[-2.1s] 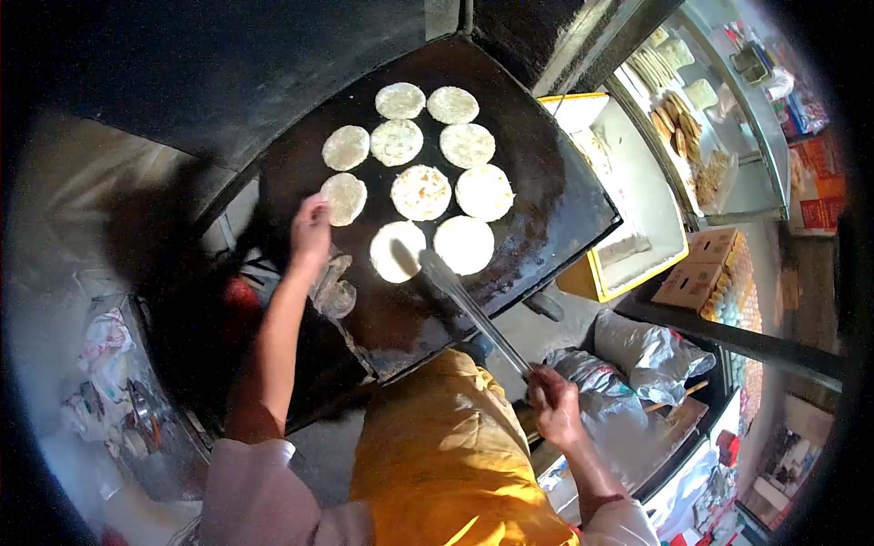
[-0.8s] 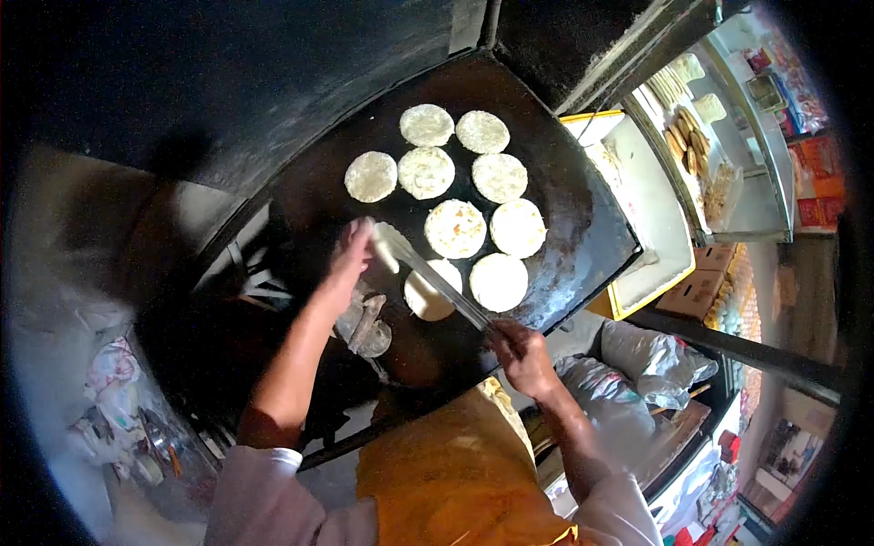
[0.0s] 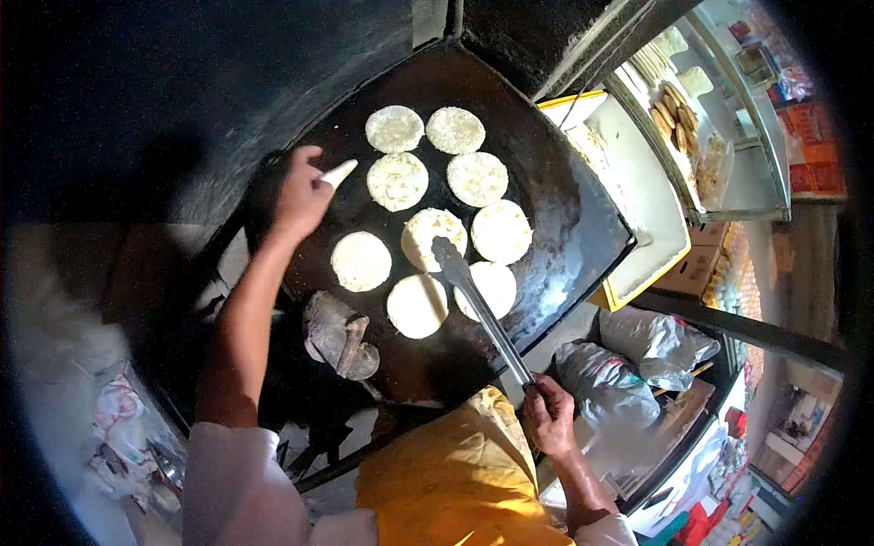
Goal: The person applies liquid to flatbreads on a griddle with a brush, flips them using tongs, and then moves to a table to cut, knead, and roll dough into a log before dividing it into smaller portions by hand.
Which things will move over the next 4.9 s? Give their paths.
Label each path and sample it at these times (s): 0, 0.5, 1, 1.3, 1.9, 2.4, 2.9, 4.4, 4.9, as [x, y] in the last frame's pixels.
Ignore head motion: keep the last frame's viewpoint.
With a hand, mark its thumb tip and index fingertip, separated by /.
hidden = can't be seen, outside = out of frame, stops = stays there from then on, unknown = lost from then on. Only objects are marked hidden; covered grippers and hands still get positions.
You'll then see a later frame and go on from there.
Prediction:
metal tongs: [485, 317] [501, 322] [561, 346] [551, 342] [550, 335] [557, 342] [562, 259] [557, 329] [542, 356]
round flatbread: [336, 175] [337, 206] [337, 206] [337, 206] [337, 206] [337, 206] [337, 206] [340, 217] [334, 199]
round flatbread: [395, 130] [395, 130] [400, 127] [399, 127] [361, 147] stops
round flatbread: [455, 131] [455, 131] [455, 131] [455, 131] [455, 131] [467, 119] [419, 127] stops
left hand: [326, 189]/[324, 164] [376, 206]/[394, 177] [384, 138]/[401, 114] [373, 142]/[398, 118] [347, 120]/[355, 97] [446, 115]/[460, 90] [444, 177]/[449, 156] [374, 181]/[358, 144] [377, 270]/[344, 217]
right hand: [530, 392]/[522, 384] [543, 398]/[537, 387] [571, 414]/[566, 407] [564, 411]/[559, 405] [568, 404]/[562, 398] [572, 410]/[566, 404] [601, 324]/[597, 312] [580, 405]/[581, 388] [576, 424]/[576, 412]

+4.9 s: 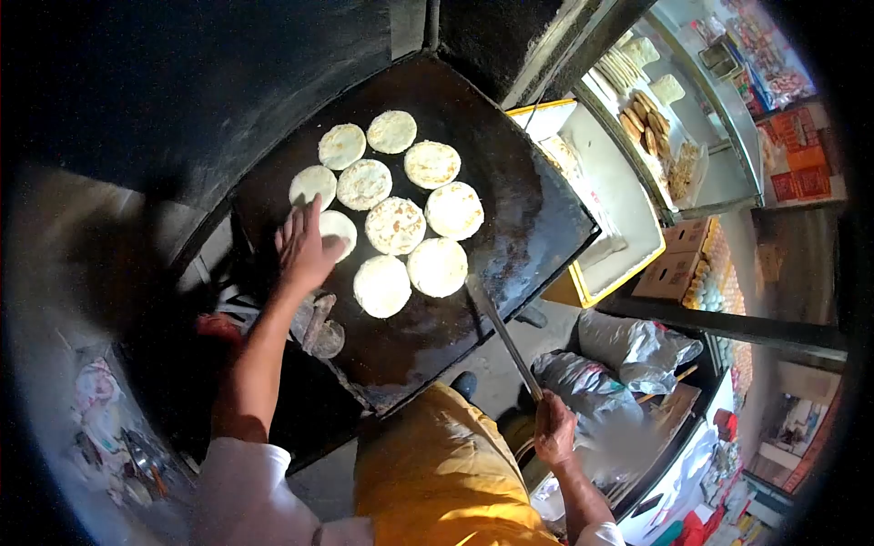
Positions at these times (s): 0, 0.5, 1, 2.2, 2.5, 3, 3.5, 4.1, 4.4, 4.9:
metal tongs: [505, 339] [509, 376] [452, 388] [166, 480] stops
metal bowl with white contents: hidden hidden hidden [137, 493] [137, 493] [137, 493] [140, 490] [149, 508] [133, 501] [114, 435]
left hand: [344, 248]/[317, 197] [424, 413]/[418, 418] [407, 520]/[407, 515] outside outside outside outside [147, 527]/[148, 521] [129, 505]/[127, 500] [113, 483]/[105, 477]
right hand: [544, 408]/[542, 396] [548, 427]/[547, 414] [482, 449]/[479, 445] [233, 533]/[222, 528] [212, 543]/[201, 539] [154, 512]/[152, 499] [147, 496]/[150, 495] [159, 517]/[160, 513] [146, 513]/[148, 509] [122, 444]/[126, 435]

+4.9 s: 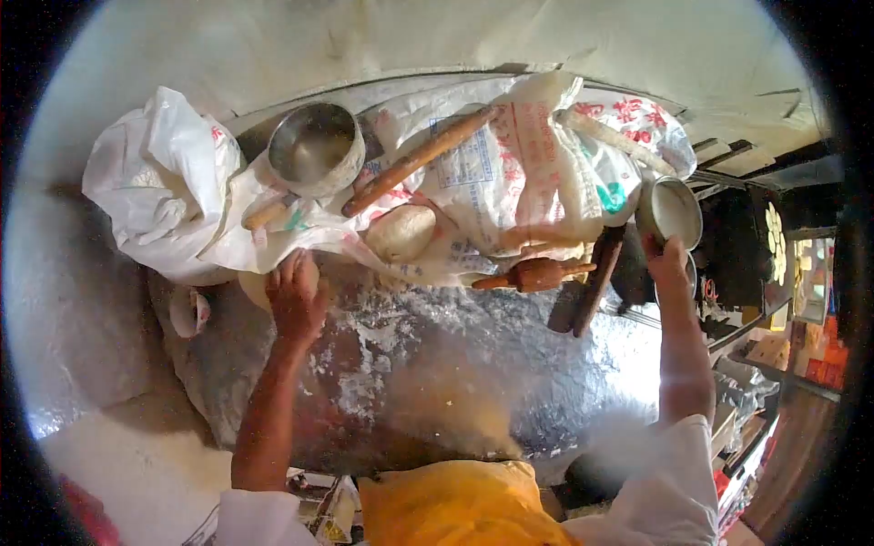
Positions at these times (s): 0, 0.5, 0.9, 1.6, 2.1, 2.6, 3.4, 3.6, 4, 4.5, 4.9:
large dough piece: [277, 281] [287, 274] [287, 277] [288, 280] [288, 280] [288, 280] [280, 270] [283, 274] [359, 360] [407, 372] [397, 374]
printed empty flour sack: [505, 177] [505, 177] [505, 177] [440, 276] [507, 210] [498, 183] [498, 191] [498, 191] [498, 191] [498, 191] [498, 178]
wooden roller with handles: [535, 276] [535, 276] [535, 276] [535, 276] [535, 276] [535, 276] [535, 347] [554, 349] [549, 331] stops
left hand: [323, 281]/[307, 250] [292, 229]/[281, 220] [281, 249]/[265, 239] [285, 248]/[271, 236] [295, 262]/[277, 243] [296, 215]/[282, 190] [252, 278]/[240, 272] [262, 279]/[250, 271] [313, 365]/[302, 332] [412, 378]/[386, 342] [285, 224]/[278, 205]
right hand: [668, 234]/[663, 229] [666, 233]/[663, 230] [552, 240]/[585, 200] [434, 355]/[417, 338] [608, 189]/[621, 168] [411, 272]/[413, 213] [506, 357]/[512, 327] [529, 361]/[553, 330] [539, 358]/[561, 325] [524, 355]/[535, 320] [440, 308]/[437, 284]

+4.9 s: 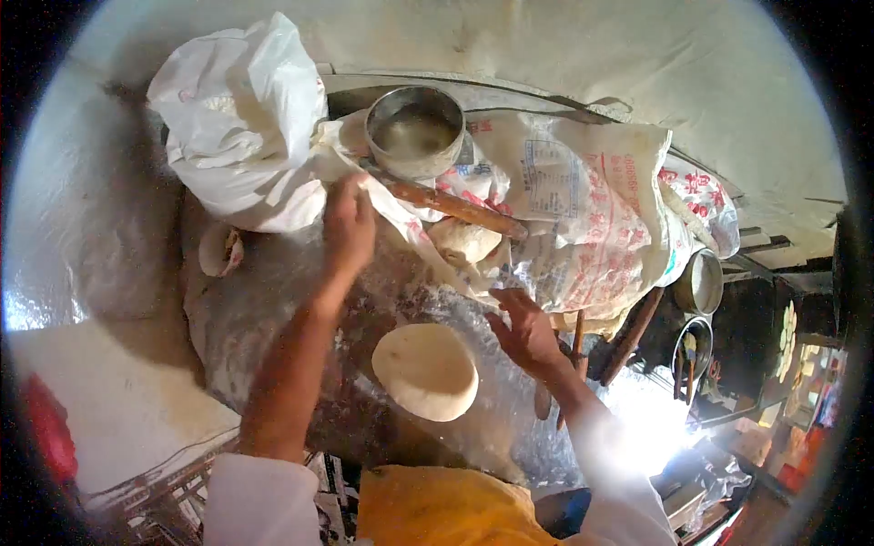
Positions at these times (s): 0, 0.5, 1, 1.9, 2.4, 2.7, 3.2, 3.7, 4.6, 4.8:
large dough piece: [426, 371] [426, 371] [426, 371] [426, 371] [429, 370] [432, 362] [426, 360] [432, 363] [412, 361] [330, 418]
metal cleaver: hidden hidden hidden [472, 392] [430, 388] [421, 369] [415, 352] [437, 366] [510, 388] [499, 364]
left hand: [364, 194]/[362, 172] [366, 172]/[361, 161] [332, 165]/[337, 146] [424, 428]/[422, 409] [421, 373]/[382, 342] [419, 366]/[383, 339] [414, 357]/[391, 333] [414, 374]/[391, 348] [400, 375]/[408, 337] [353, 432]/[328, 404]
right hand: [491, 319]/[494, 296] [491, 260]/[504, 223] [481, 400]/[487, 379] [478, 450]/[482, 444] [452, 441]/[453, 433] [448, 424]/[449, 413] [445, 406]/[445, 383] [479, 431]/[479, 402] [527, 440]/[529, 428] [499, 432]/[501, 415]

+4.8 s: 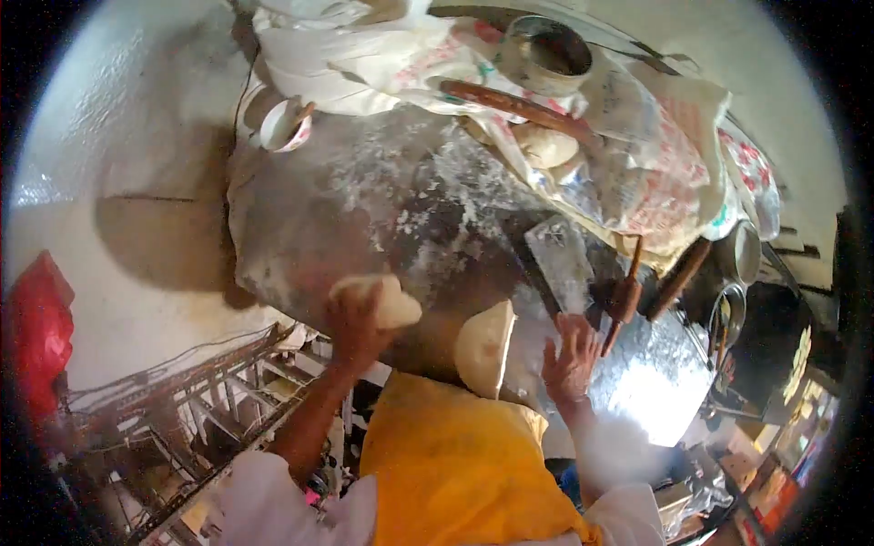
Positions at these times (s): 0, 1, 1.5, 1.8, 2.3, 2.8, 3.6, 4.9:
large dough piece: [377, 302] [342, 170] [369, 181] [384, 155] [371, 222] [328, 280] [293, 228] [379, 159]
left hand: [398, 322]/[381, 283] [377, 186]/[361, 154] [409, 186]/[387, 155] [410, 121]/[393, 108] [394, 249]/[392, 226] [323, 296]/[316, 271] [293, 238]/[278, 218] [400, 154]/[392, 129]
right hand: [554, 339]/[561, 317] [408, 277]/[424, 247] [435, 253]/[459, 228] [429, 248]/[458, 224] [436, 244]/[463, 221] [375, 296]/[360, 273] [318, 227]/[319, 203] [419, 174]/[425, 149]

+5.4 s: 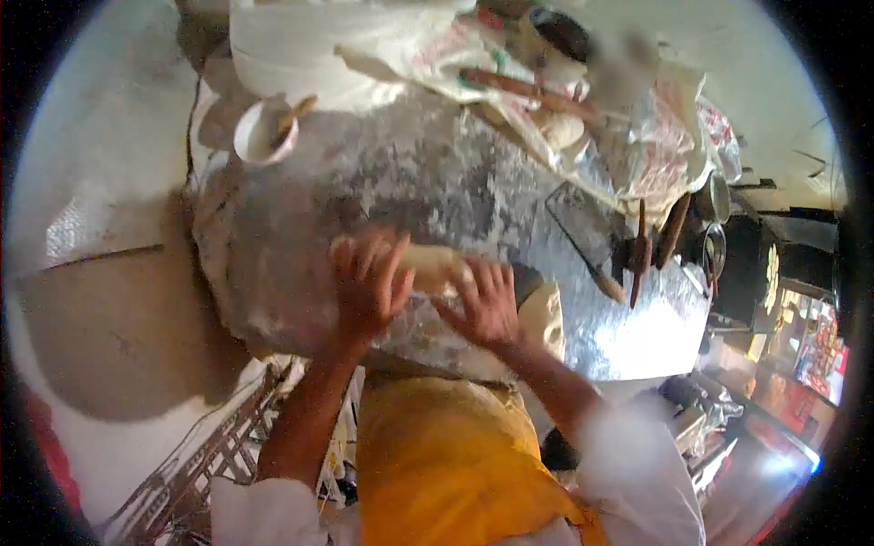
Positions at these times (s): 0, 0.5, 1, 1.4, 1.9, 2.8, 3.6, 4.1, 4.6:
large dough piece: [425, 269] [388, 308] [328, 212] [381, 302] [465, 108] [515, 116] stops
short dark wooden rolling pin: [672, 231] [672, 231] [672, 231] [672, 231] [672, 231] [672, 231] [683, 231] [658, 236] [640, 52]
wooden roller with handles: [639, 253] [639, 253] [639, 253] [639, 253] [639, 253] [646, 255] [655, 253] [640, 301] [656, 96]
metal cleaver: [586, 235] [586, 235] [586, 235] [586, 235] [586, 235] [607, 279] [614, 294] [496, 61] [487, 70]
left hand: [407, 273]/[403, 241] [368, 354]/[339, 322] [314, 213]/[296, 201] [367, 316]/[341, 274] [460, 147]/[467, 128] [601, 293]/[618, 274] [625, 323]/[630, 315] [544, 106]/[544, 89] [547, 257]/[551, 218]
right hand: [441, 304]/[451, 264] [409, 360]/[395, 341] [334, 240]/[333, 196] [406, 314]/[404, 284] [541, 266]/[584, 222] [638, 275]/[677, 257] [654, 277]/[661, 258] [649, 313]/[652, 284] [675, 122]/[687, 94]

